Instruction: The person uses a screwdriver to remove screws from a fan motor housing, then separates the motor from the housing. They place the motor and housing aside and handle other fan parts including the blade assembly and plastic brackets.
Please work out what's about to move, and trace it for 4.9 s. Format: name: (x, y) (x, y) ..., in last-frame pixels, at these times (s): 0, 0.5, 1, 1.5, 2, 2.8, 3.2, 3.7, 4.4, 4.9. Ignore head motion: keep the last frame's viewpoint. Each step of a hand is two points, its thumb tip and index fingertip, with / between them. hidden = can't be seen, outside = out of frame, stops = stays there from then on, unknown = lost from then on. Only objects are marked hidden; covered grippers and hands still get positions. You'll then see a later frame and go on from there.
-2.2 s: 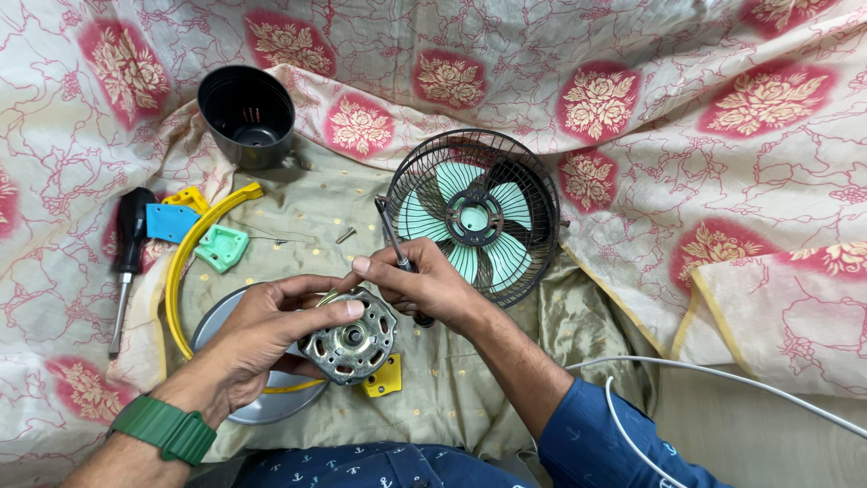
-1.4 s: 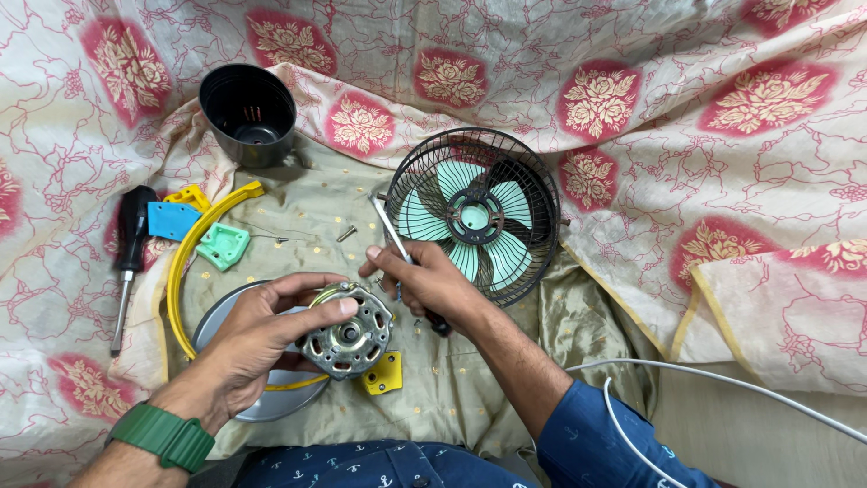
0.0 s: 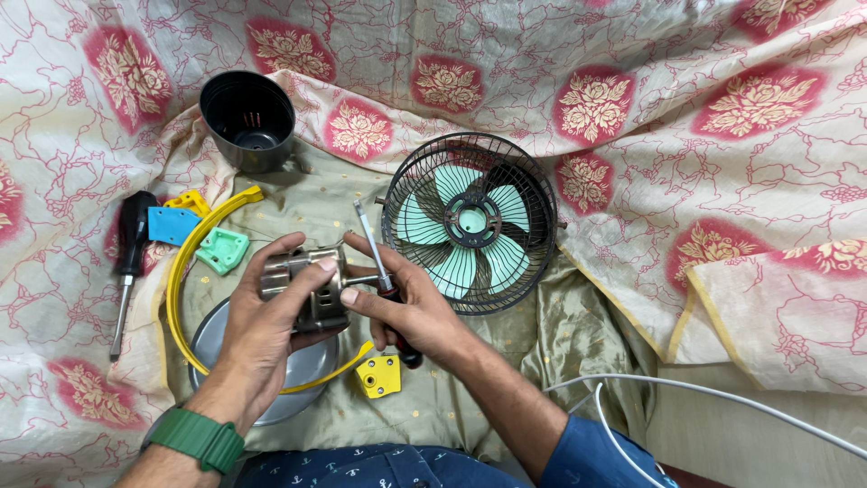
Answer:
metal fan motor: (306, 287) (269, 289) (256, 299) (251, 299) (252, 302) (251, 304) (247, 302) stops
red and black screwdriver: (386, 285) (384, 282) (351, 299) (347, 307) (347, 304) (345, 308) (344, 299) (341, 298) (340, 307) (340, 312)
left hand: (323, 270)/(303, 243) (274, 264)/(259, 266) (265, 285)/(259, 264) (264, 293)/(250, 255) (267, 298)/(246, 254) (222, 276)/(241, 250) (223, 274)/(237, 249) (217, 273)/(236, 247) (223, 272)/(240, 243) (230, 265)/(246, 246)
right hand: (348, 303)/(348, 244) (375, 308)/(365, 260) (352, 325)/(355, 295) (352, 329)/(348, 305) (355, 326)/(347, 300) (359, 336)/(346, 292) (361, 314)/(358, 297) (354, 314)/(357, 300) (352, 323)/(355, 316) (348, 340)/(356, 319)

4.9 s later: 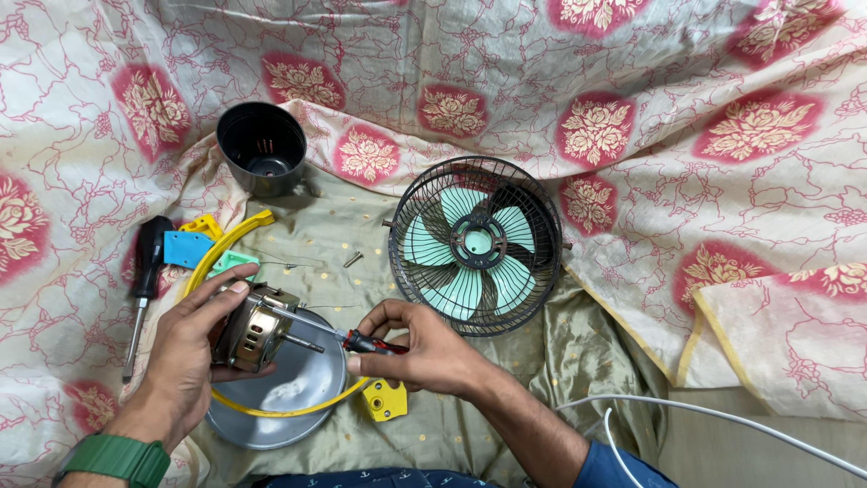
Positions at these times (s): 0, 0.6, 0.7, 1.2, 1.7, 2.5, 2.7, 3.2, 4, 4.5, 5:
metal fan motor: (252, 328) (258, 319) (257, 318) (257, 323) (318, 338) (359, 334) (364, 316) (366, 309) (309, 285) (299, 296) (299, 294)
red and black screwdriver: (344, 336) (350, 333) (350, 333) (356, 322) (365, 284) (405, 292) (414, 286) (421, 284) (394, 278) (388, 301) (389, 303)
left hand: (239, 290)/(255, 271) (248, 282)/(261, 262) (249, 280)/(262, 258) (228, 284)/(257, 270) (276, 299)/(319, 301) (331, 282)/(348, 295) (366, 290)/(346, 265) (386, 321)/(358, 265) (322, 294)/(300, 240) (312, 315)/(292, 256) (312, 316)/(297, 255)
right hand: (351, 364)/(359, 343) (361, 342)/(360, 347) (365, 338)/(361, 357) (371, 334)/(379, 344) (342, 315)/(343, 303) (371, 313)/(358, 307) (382, 293)/(383, 314) (392, 285)/(389, 314) (406, 310)/(400, 274) (404, 323)/(402, 294) (404, 317)/(399, 298)

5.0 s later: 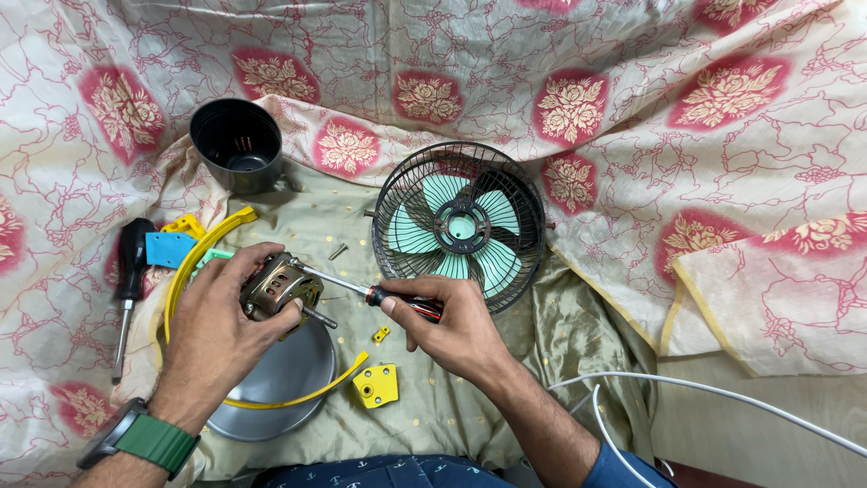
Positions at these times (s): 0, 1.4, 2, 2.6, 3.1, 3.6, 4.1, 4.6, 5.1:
metal fan motor: (280, 289) (278, 296) (277, 297) (273, 290) (273, 290) (276, 291) (274, 295) (273, 287) (321, 302)
red and black screwdriver: (371, 293) (365, 300) (361, 308) (359, 306) (359, 316) (358, 325) (359, 328) (382, 309) (377, 308)
left hand: (295, 310)/(276, 250) (295, 321)/(271, 261) (294, 318)/(275, 259) (291, 309)/(259, 253) (289, 318)/(260, 258) (293, 318)/(267, 258) (293, 322)/(267, 263) (288, 310)/(256, 251) (337, 348)/(304, 258)
right hand: (386, 306)/(382, 288) (372, 313)/(371, 290) (374, 313)/(372, 322) (370, 325)/(375, 304) (371, 326)/(373, 319) (365, 349)/(372, 334) (378, 324)/(365, 347) (371, 330)/(377, 322) (370, 287)/(359, 321)

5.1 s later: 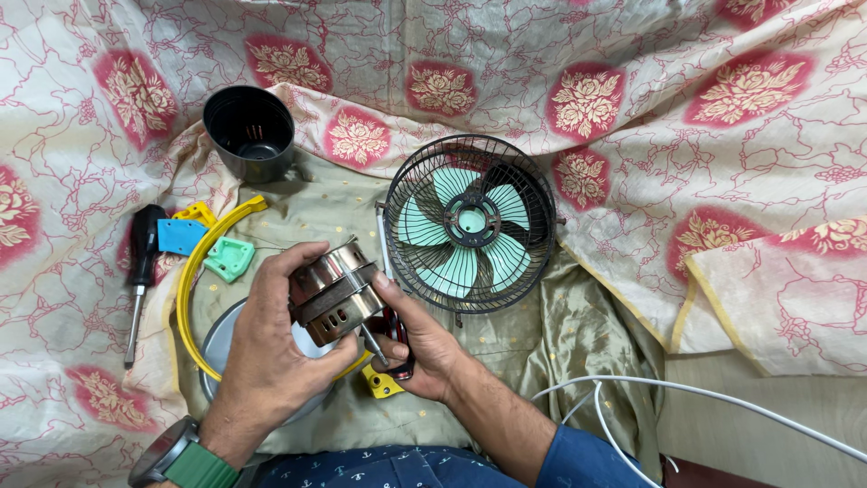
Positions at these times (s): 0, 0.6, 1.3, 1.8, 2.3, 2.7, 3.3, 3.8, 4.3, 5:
metal fan motor: (335, 291) (353, 284) (316, 281) (280, 261) (272, 248) (266, 245) (265, 247) (256, 244) (247, 239) (246, 237)
red and black screwdriver: (390, 298) (410, 275) (397, 269) (360, 310) (338, 329) (336, 325) (337, 327) (333, 315) (331, 314) (328, 320)
left hand: (352, 337)/(320, 247) (320, 274)/(323, 241) (273, 273)/(309, 251) (227, 261)/(267, 229) (230, 248)/(256, 220) (228, 243)/(254, 214) (231, 249)/(235, 220) (206, 249)/(233, 212) (206, 253)/(201, 210) (201, 251)/(203, 205)
right hand: (383, 277)/(372, 311) (366, 294)/(372, 289) (368, 290)/(375, 272) (368, 349)/(352, 315) (349, 369)/(341, 320) (342, 361)/(339, 312) (356, 335)/(344, 337) (355, 317)/(345, 323) (347, 334)/(346, 323) (355, 326)/(336, 338)

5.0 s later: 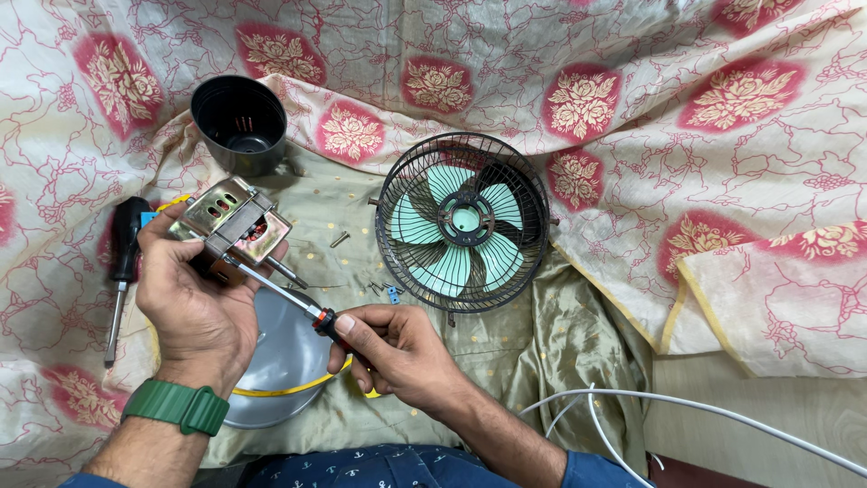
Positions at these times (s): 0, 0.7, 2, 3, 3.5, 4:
metal fan motor: (234, 230) (240, 241) (251, 240) (300, 298) (337, 314) (331, 334)
red and black screwdriver: (318, 316) (325, 319) (333, 319) (379, 278) (399, 274) (392, 275)
left hand: (188, 244)/(190, 196) (199, 242)/(192, 218) (221, 232)/(207, 224) (277, 291)/(307, 271) (309, 285)/(339, 289) (332, 315)/(334, 315)
right hand: (346, 322)/(326, 334) (331, 344)/(334, 334) (362, 307)/(332, 343) (349, 326)/(347, 284) (358, 320)/(362, 287) (374, 294)/(366, 303)

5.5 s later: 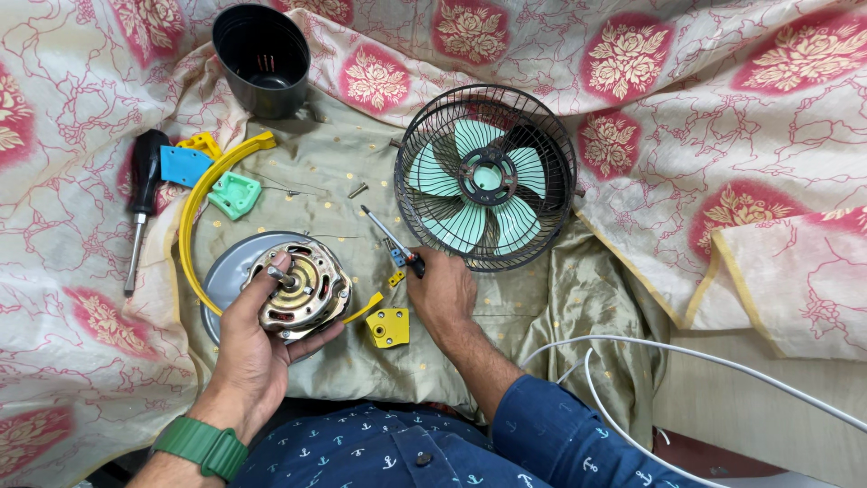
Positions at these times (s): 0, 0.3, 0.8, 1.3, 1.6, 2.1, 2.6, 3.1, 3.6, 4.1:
metal fan motor: (299, 287) (303, 286) (306, 282) (315, 273) (318, 276) (327, 284) (329, 296) (328, 297) (300, 309) (293, 311)
red and black screwdriver: (404, 252) (402, 256) (415, 255) (407, 217) (398, 219) (407, 220) (420, 256) (459, 263) (448, 287) (431, 309)
yellow plastic bracket: (389, 327) (389, 327) (389, 327) (389, 327) (389, 327) (389, 327) (389, 327) (389, 327) (389, 327) (412, 320)
left hand: (278, 264)/(309, 264) (282, 262)/(316, 265) (292, 263)/(317, 262) (329, 277)/(291, 251) (344, 285)/(296, 251) (347, 299)/(305, 257) (313, 292)/(313, 260) (300, 258)/(334, 263) (268, 272)/(306, 266) (260, 272)/(289, 270)
right hand: (412, 267)/(411, 253) (405, 271)/(409, 258) (409, 259)/(420, 244) (370, 253)/(369, 253) (368, 253)/(371, 256) (363, 263)/(370, 260) (392, 266)/(384, 276) (449, 284)/(446, 278) (425, 301)/(425, 295) (405, 348)/(415, 303)

